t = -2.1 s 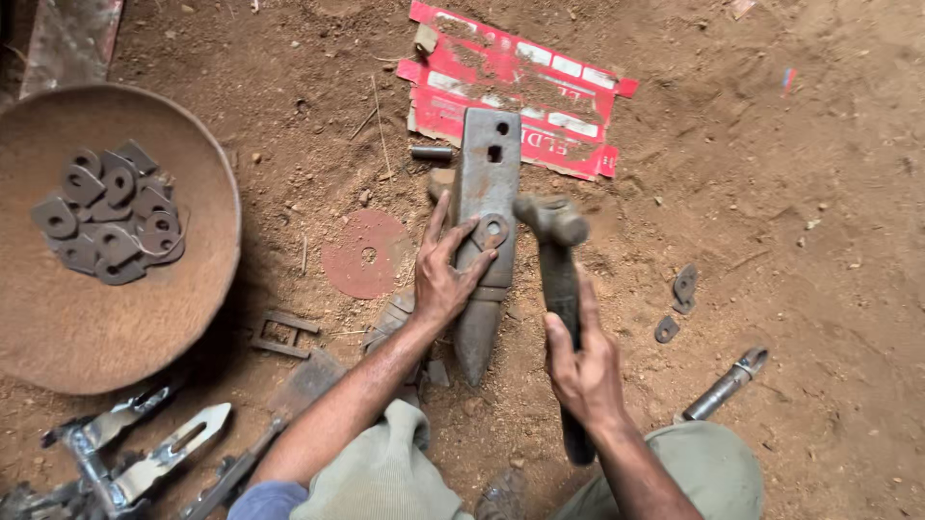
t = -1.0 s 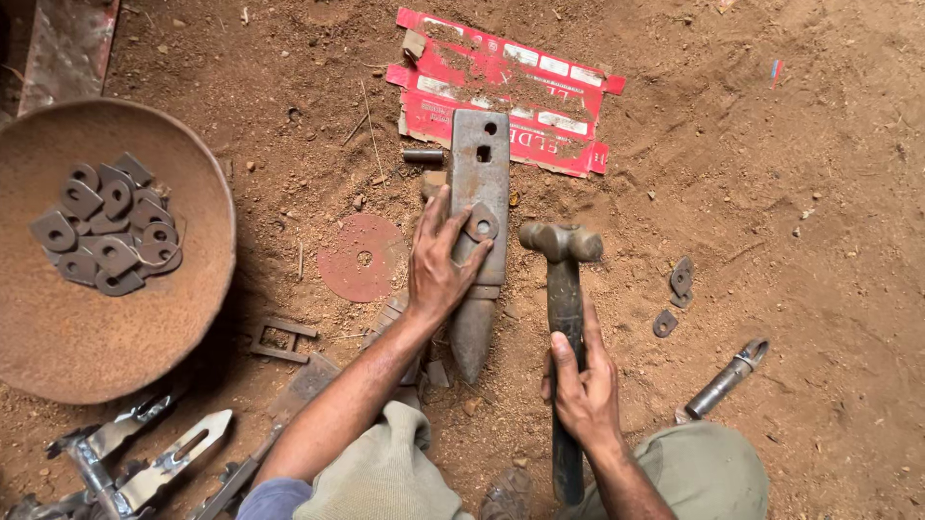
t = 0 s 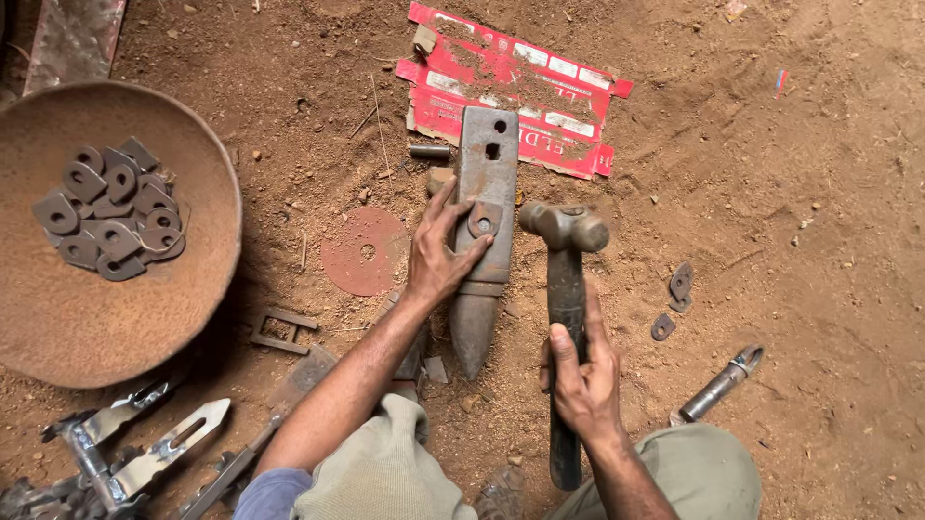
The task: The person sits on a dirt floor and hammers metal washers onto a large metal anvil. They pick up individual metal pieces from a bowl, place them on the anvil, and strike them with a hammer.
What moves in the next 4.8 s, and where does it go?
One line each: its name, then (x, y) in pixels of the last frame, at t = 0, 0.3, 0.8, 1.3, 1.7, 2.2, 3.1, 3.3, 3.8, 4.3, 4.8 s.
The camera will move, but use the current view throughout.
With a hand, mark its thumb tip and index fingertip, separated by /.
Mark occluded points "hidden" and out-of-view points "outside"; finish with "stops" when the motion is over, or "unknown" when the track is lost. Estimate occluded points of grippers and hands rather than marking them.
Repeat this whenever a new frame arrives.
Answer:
ball-peen hammer: (567, 321) (570, 285) (565, 365) (537, 355) (596, 337) (555, 286) (484, 339) stops
flat metal washer tab: (486, 220) (482, 214) (498, 217) (514, 197) (490, 200) (491, 205) (762, 252) (657, 290) stops
flat metal washer tab: (160, 228) (160, 228) (160, 228) (160, 228) (160, 228) (160, 228) hidden hidden hidden (84, 231) (228, 190)
left hand: (489, 239)/(467, 202) (486, 240)/(469, 206) (494, 239)/(476, 193) (472, 231)/(487, 202) (478, 209)/(451, 178) (481, 207)/(447, 173) (563, 306)/(575, 248) (536, 316)/(551, 269) (99, 196)/(84, 196) (126, 231)/(111, 216) (249, 191)/(238, 181)
right hand: (558, 327)/(588, 276) (550, 304)/(596, 252) (559, 343)/(582, 313) (557, 413)/(566, 392) (585, 409)/(584, 381) (561, 353)/(567, 348) (523, 391)/(539, 368) (526, 395)/(539, 373) (513, 390)/(517, 370) (503, 388)/(507, 368) (475, 358)/(497, 345)

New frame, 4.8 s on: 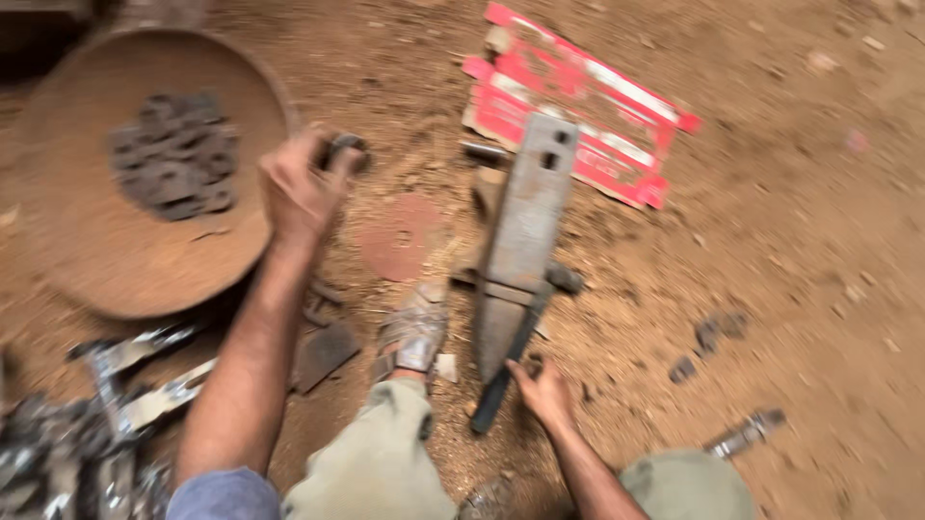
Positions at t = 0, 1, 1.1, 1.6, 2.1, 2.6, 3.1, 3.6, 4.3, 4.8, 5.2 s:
ball-peen hammer: (520, 344) (774, 437) (719, 426) (800, 432) (666, 340) (592, 334) (716, 372) (619, 317) (642, 363) (705, 372) (691, 316)
flat metal washer tab: (344, 150) (544, 231) (543, 233) (542, 235) (540, 241) (544, 237) stops
left hand: (348, 156)/(341, 145) (537, 251)/(531, 210) (538, 253)/(532, 212) (539, 252)/(533, 215) (541, 253)/(538, 203) (545, 257)/(532, 219) (540, 259)/(535, 216) (546, 253)/(539, 218) (544, 244)/(548, 191) (549, 253)/(534, 209) (548, 260)/(534, 215)
right hand: (511, 364)/(534, 356) (652, 440)/(645, 405) (606, 383)/(596, 380) (662, 423)/(648, 387) (645, 394)/(621, 400) (594, 362)/(589, 369) (673, 407)/(670, 368) (601, 315)/(597, 330) (632, 369)/(616, 378) (618, 368)/(637, 339) (636, 337)/(632, 325)

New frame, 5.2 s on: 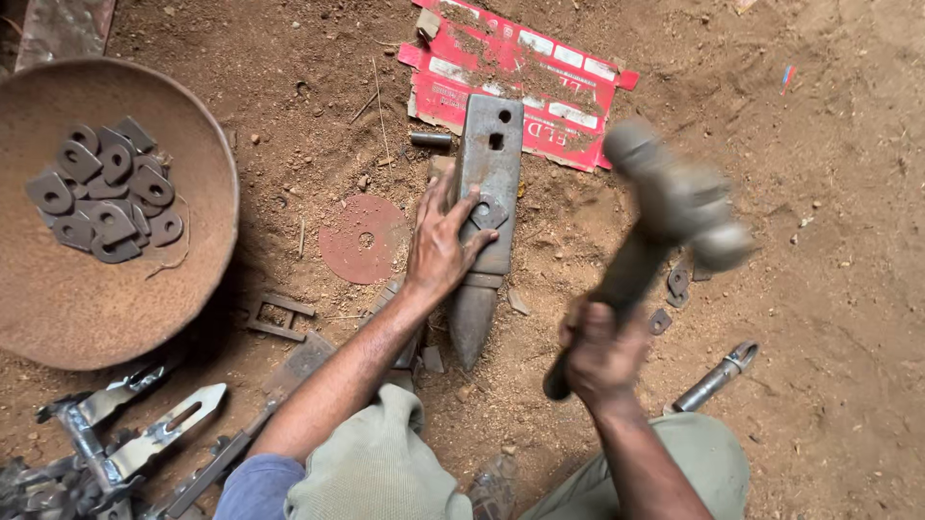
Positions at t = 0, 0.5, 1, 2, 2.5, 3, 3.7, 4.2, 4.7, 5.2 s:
ball-peen hammer: (633, 272) (606, 312) (598, 288) (627, 321) (597, 320) (559, 288) (597, 313) (558, 356) (651, 365) (585, 303)
left hand: (496, 240)/(475, 198) (499, 241)/(485, 198) (497, 232)/(485, 196) (493, 244)/(478, 213) (486, 233)/(467, 182) (491, 222)/(451, 180) (504, 226)/(479, 179) (471, 235)/(492, 218) (478, 225)/(448, 185) (488, 231)/(474, 192)
right hand: (586, 300)/(582, 289) (594, 332)/(582, 333) (584, 301)/(578, 294) (571, 336)/(577, 311) (589, 331)/(573, 344) (550, 295)/(553, 293) (588, 317)/(583, 326) (549, 337)/(551, 355) (603, 371)/(581, 349) (574, 320)/(567, 336)

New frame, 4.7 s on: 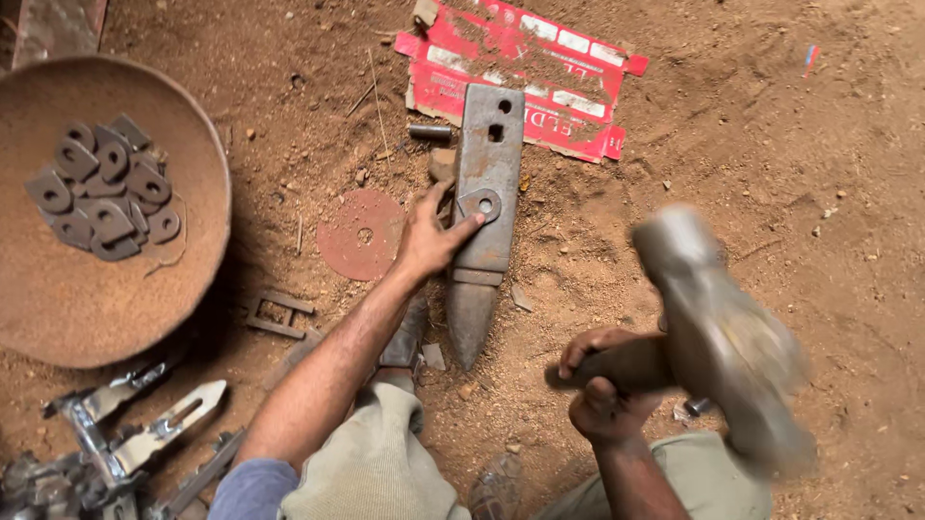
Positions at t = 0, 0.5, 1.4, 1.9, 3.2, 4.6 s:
ball-peen hammer: (658, 361) (589, 297) (591, 289) (581, 351) (604, 294) (576, 273)
left hand: (481, 218)/(451, 177) (492, 224)/(476, 185) (478, 215)/(449, 171) (496, 220)/(497, 205) (483, 217)/(469, 158) (493, 214)/(443, 146)
right hand: (606, 367)/(585, 344) (577, 315)/(571, 330) (576, 311)/(568, 321) (571, 357)/(563, 372) (591, 328)/(579, 328) (559, 281)/(555, 289)

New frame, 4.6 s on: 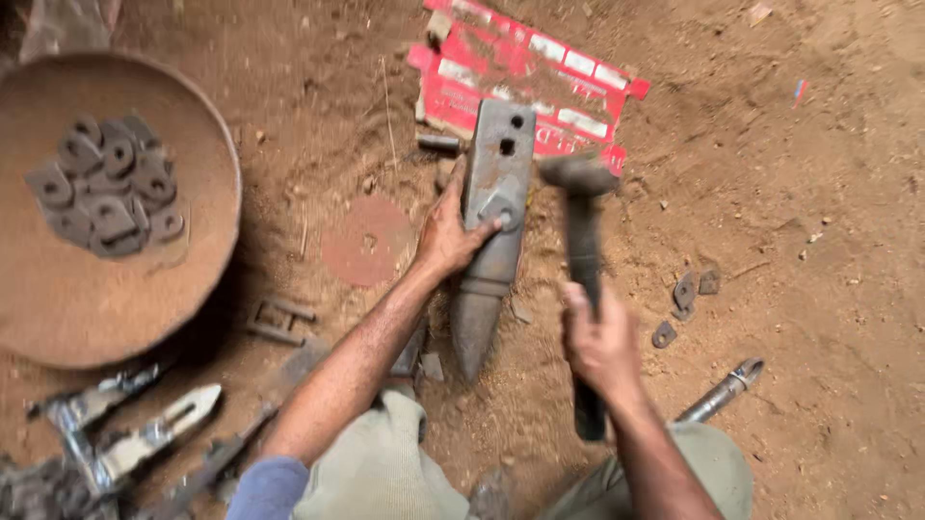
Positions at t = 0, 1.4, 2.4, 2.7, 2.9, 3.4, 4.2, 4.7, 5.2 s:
ball-peen hammer: (584, 282) (574, 346) (580, 329) (541, 328) (562, 348) (575, 252) (580, 240) (584, 258) (593, 258)
flat metal washer tab: (499, 214) (503, 200) (480, 204) (552, 206) (672, 294) stops
left hand: (501, 222)/(454, 155) (504, 217)/(492, 165) (503, 218)/(499, 170) (586, 283)/(578, 191) (580, 338)/(610, 255) (299, 352)/(289, 316) (142, 262)/(132, 245) (175, 192)/(174, 172) (204, 192)/(176, 176)
right hand: (567, 289)/(562, 297) (557, 403)/(561, 400) (572, 395)/(595, 371) (545, 401)/(563, 362) (559, 407)/(583, 364) (596, 236)/(601, 231) (590, 262)/(622, 239) (589, 280)/(603, 257) (605, 289)/(615, 274)

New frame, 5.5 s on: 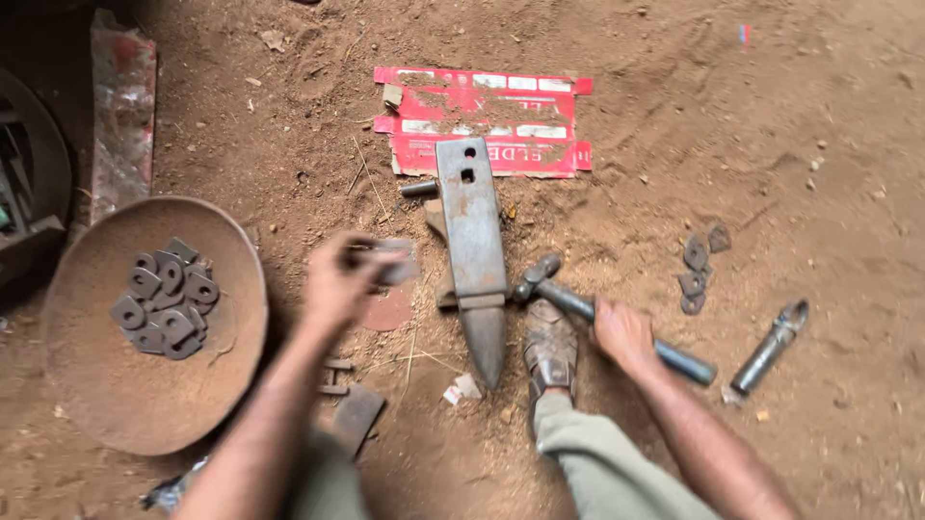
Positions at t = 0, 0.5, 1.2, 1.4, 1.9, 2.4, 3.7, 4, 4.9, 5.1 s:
ball-peen hammer: (607, 321) (574, 317) (591, 298) (569, 287) (579, 267) (559, 272) (574, 283) (586, 303) (570, 305) (601, 325)
flat metal washer tab: (393, 261) (452, 238) (469, 239) (471, 239) (471, 239) (473, 239) (477, 247) (475, 238) (485, 233) (477, 232)
left hand: (391, 258)/(379, 246) (465, 249)/(422, 217) (472, 250)/(441, 215) (474, 248)/(435, 220) (472, 252)/(434, 226) (471, 251)/(426, 220) (467, 245)/(429, 220) (488, 251)/(454, 222) (476, 237)/(426, 201) (474, 241)/(443, 194)
right hand: (593, 321)/(602, 311) (565, 339)/(566, 326) (571, 336)/(588, 296) (569, 336)/(593, 285) (581, 300)/(597, 243) (557, 291)/(565, 234) (574, 309)/(589, 252) (584, 324)/(600, 272) (566, 322)/(579, 273) (596, 331)/(614, 290)

